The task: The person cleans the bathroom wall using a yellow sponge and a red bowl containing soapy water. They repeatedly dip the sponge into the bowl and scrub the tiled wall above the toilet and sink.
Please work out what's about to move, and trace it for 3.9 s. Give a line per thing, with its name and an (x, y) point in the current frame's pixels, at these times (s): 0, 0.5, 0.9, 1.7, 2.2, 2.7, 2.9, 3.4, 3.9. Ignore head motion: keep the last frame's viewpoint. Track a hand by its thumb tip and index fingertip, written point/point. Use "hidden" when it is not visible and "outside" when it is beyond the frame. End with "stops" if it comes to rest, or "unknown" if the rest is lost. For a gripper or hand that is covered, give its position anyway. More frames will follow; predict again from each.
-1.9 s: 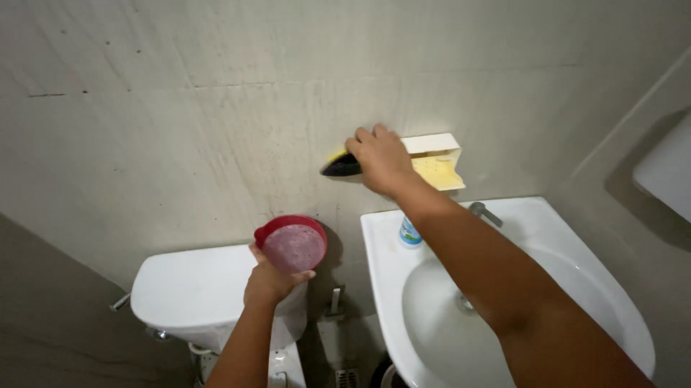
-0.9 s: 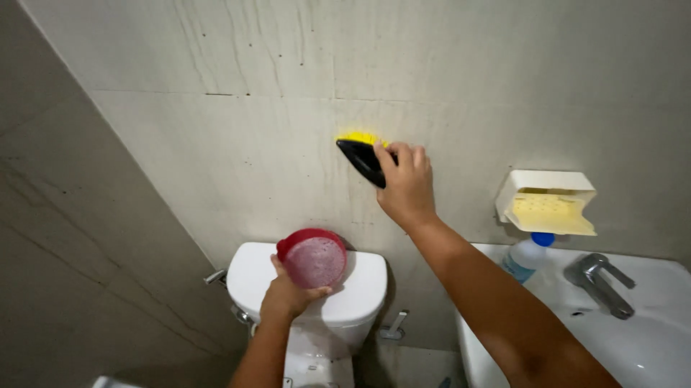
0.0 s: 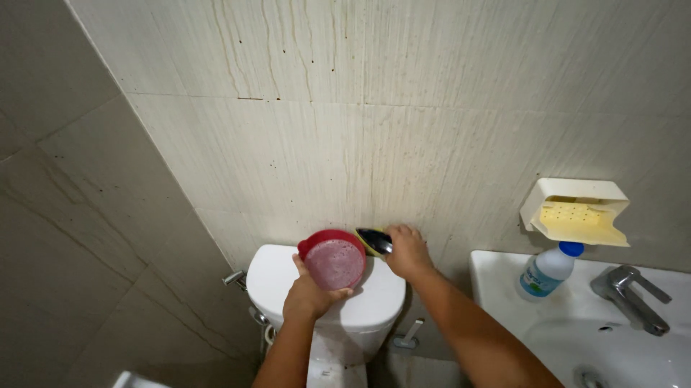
black scrub brush with yellow bristles: (377, 241) (324, 261) (327, 258) (328, 262) (327, 260) (322, 264) (321, 262) (324, 257) (328, 255)
left hand: (352, 295)/(285, 254) (345, 294)/(288, 251) (343, 298)/(287, 254) (339, 305)/(289, 259) (337, 305)/(288, 258) (333, 308)/(282, 258) (331, 307)/(281, 257) (328, 303)/(288, 249) (330, 301)/(288, 249)
right hand: (391, 252)/(385, 230) (325, 276)/(340, 251) (329, 279)/(341, 260) (329, 281)/(342, 261) (327, 281)/(340, 261) (321, 285)/(336, 263) (319, 282)/(335, 262) (323, 278)/(337, 260) (330, 275)/(339, 257)

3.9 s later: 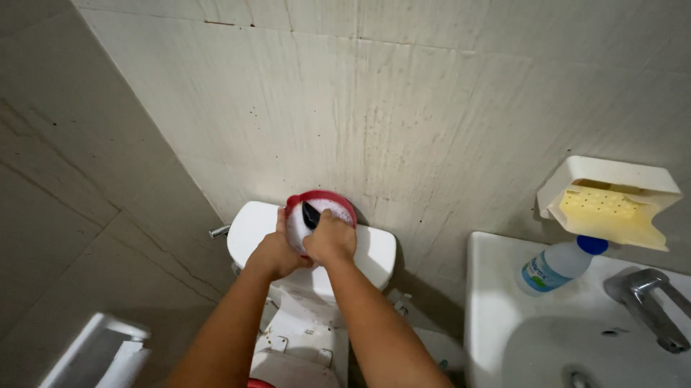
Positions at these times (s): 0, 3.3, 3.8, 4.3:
black scrub brush with yellow bristles: (313, 218) outside outside outside
red plastic bowl with handle: (321, 217) hidden hidden (142, 176)
right hand: (314, 239)/(326, 220) outside outside outside

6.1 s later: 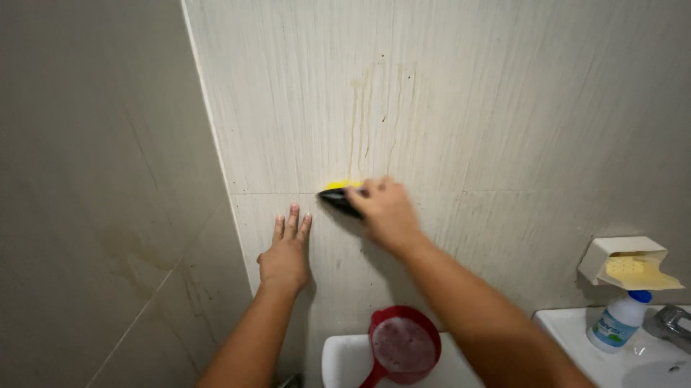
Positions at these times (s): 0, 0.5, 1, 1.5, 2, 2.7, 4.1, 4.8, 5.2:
black scrub brush with yellow bristles: (345, 199) (371, 140) (428, 17) outside (447, 23) (408, 272) (377, 185) (377, 121) (344, 187)
left hand: (293, 262)/(307, 212) (300, 234)/(308, 177) (312, 235)/(322, 180) (325, 233)/(328, 177) (342, 211)/(334, 159) (351, 240)/(353, 178) (345, 249)/(361, 197) (335, 253)/(357, 199) (336, 255)/(349, 206)
right hand: (373, 215)/(354, 185) (402, 158)/(387, 125) (425, 61)/(437, 26) (439, 35)/outside (444, 69)/(456, 33) (407, 291)/(418, 266) (399, 177)/(379, 161) (401, 143)/(382, 106) (372, 199)/(350, 169)

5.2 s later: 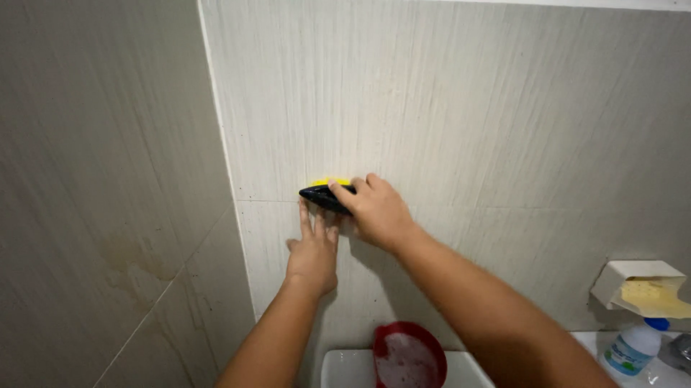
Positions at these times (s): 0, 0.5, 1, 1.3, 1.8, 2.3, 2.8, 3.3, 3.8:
black scrub brush with yellow bristles: (330, 195) (339, 138) (335, 72) (330, 173) (383, 106) (376, 270) (364, 348) (376, 308) (259, 209)
left hand: (322, 264)/(336, 214) (322, 268)/(339, 217) (329, 268)/(334, 213) (327, 271)/(318, 213) (325, 272)/(318, 208) (332, 311)/(321, 248) (330, 353)/(309, 293) (274, 329)/(261, 274) (221, 281)/(200, 227)
right hand: (358, 207)/(336, 177) (367, 161)/(347, 126) (365, 107)/(347, 62) (364, 175)/(336, 147) (409, 136)/(401, 89) (378, 296)/(387, 264) (368, 368)/(383, 343) (373, 305)/(381, 313) (259, 226)/(257, 230)

